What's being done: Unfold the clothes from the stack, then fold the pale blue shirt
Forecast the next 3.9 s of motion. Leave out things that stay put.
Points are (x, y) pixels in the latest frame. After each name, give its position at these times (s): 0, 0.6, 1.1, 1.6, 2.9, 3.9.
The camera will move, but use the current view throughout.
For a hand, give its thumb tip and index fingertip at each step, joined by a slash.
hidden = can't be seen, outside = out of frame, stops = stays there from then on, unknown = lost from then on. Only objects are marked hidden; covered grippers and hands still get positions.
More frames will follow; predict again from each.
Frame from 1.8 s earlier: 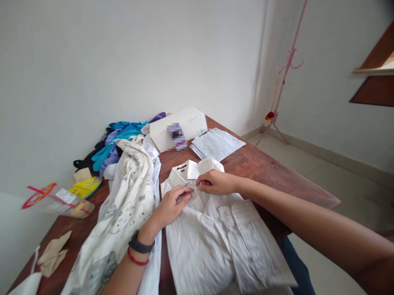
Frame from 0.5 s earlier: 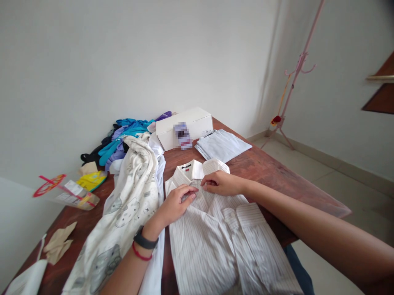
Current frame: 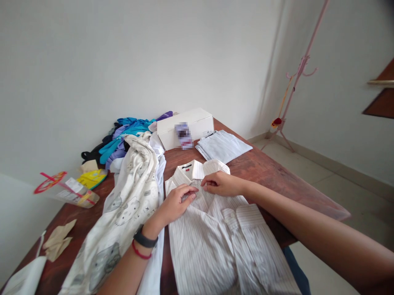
white pinstriped shirt: (217, 234) (215, 234) (214, 235) (213, 235) (211, 233) (203, 227)
left hand: (195, 194)/(200, 193) (195, 193)/(200, 185) (193, 192)/(199, 196) (194, 193)/(199, 199) (197, 199)/(200, 203) (198, 203)/(196, 212)
right hand: (205, 189)/(203, 190) (204, 197)/(194, 191) (205, 198)/(193, 195) (207, 198)/(193, 194) (216, 214)/(212, 211) (209, 162)/(207, 161)

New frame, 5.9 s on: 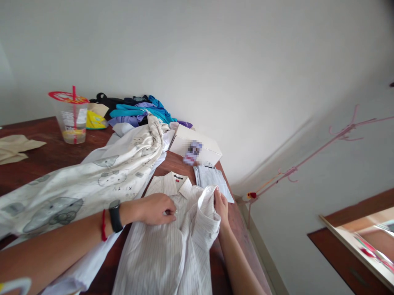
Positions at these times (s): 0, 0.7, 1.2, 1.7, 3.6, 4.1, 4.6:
white pinstriped shirt: (169, 242) (169, 244) (171, 247) (174, 247) (154, 219) (151, 238) (151, 240)
left hand: (174, 219)/(164, 221) (175, 218)/(167, 222) (176, 217)/(166, 221) (179, 217)/(170, 221) (113, 115)/(138, 139) (168, 184)/(166, 186) (169, 184)/(170, 185)

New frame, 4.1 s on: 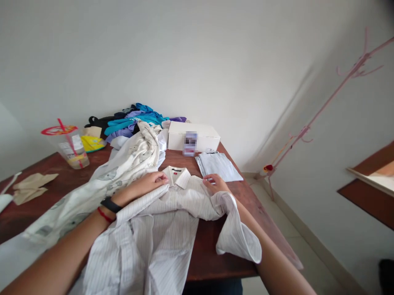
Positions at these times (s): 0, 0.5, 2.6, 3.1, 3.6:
white pinstriped shirt: (165, 229) (166, 231) (168, 221) (164, 234) (173, 241)
left hand: (168, 180)/(167, 182) (169, 179)/(171, 181) (162, 166)/(158, 170) (177, 181)/(170, 187) (184, 193)/(186, 192)
right hand: (204, 180)/(205, 180) (202, 188)/(202, 184) (203, 185)/(203, 187) (192, 200)/(186, 200) (194, 219)/(181, 219)

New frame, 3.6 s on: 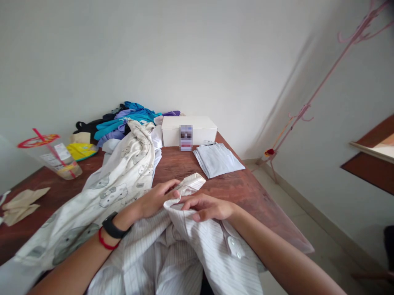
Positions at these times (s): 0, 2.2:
white pinstriped shirt: (175, 246) (98, 169)
left hand: (182, 192)/(185, 190) (153, 151)/(138, 143)
right hand: (194, 220)/(182, 221) (194, 196)/(190, 195)

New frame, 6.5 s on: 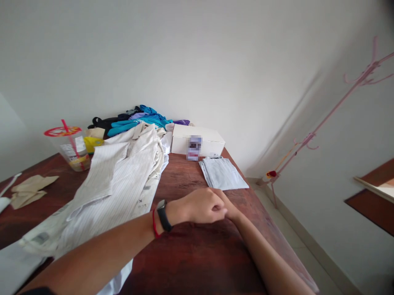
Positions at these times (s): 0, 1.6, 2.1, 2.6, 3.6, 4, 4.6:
pale blue shirt: (223, 174) (212, 179) (209, 184) (206, 190) (212, 201) (208, 229) (211, 235)
left hand: (227, 215)/(212, 217) (204, 191)/(205, 192) unknown

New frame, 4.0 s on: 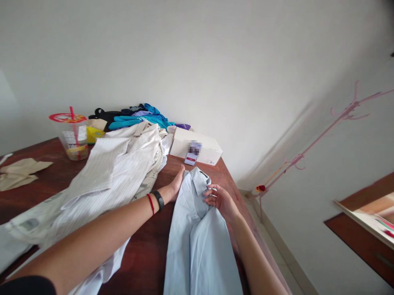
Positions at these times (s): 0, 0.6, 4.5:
pale blue shirt: (200, 234) (202, 240) (190, 241)
right hand: (216, 185)/(209, 187) (209, 189)/(205, 190) (223, 184)/(220, 189)

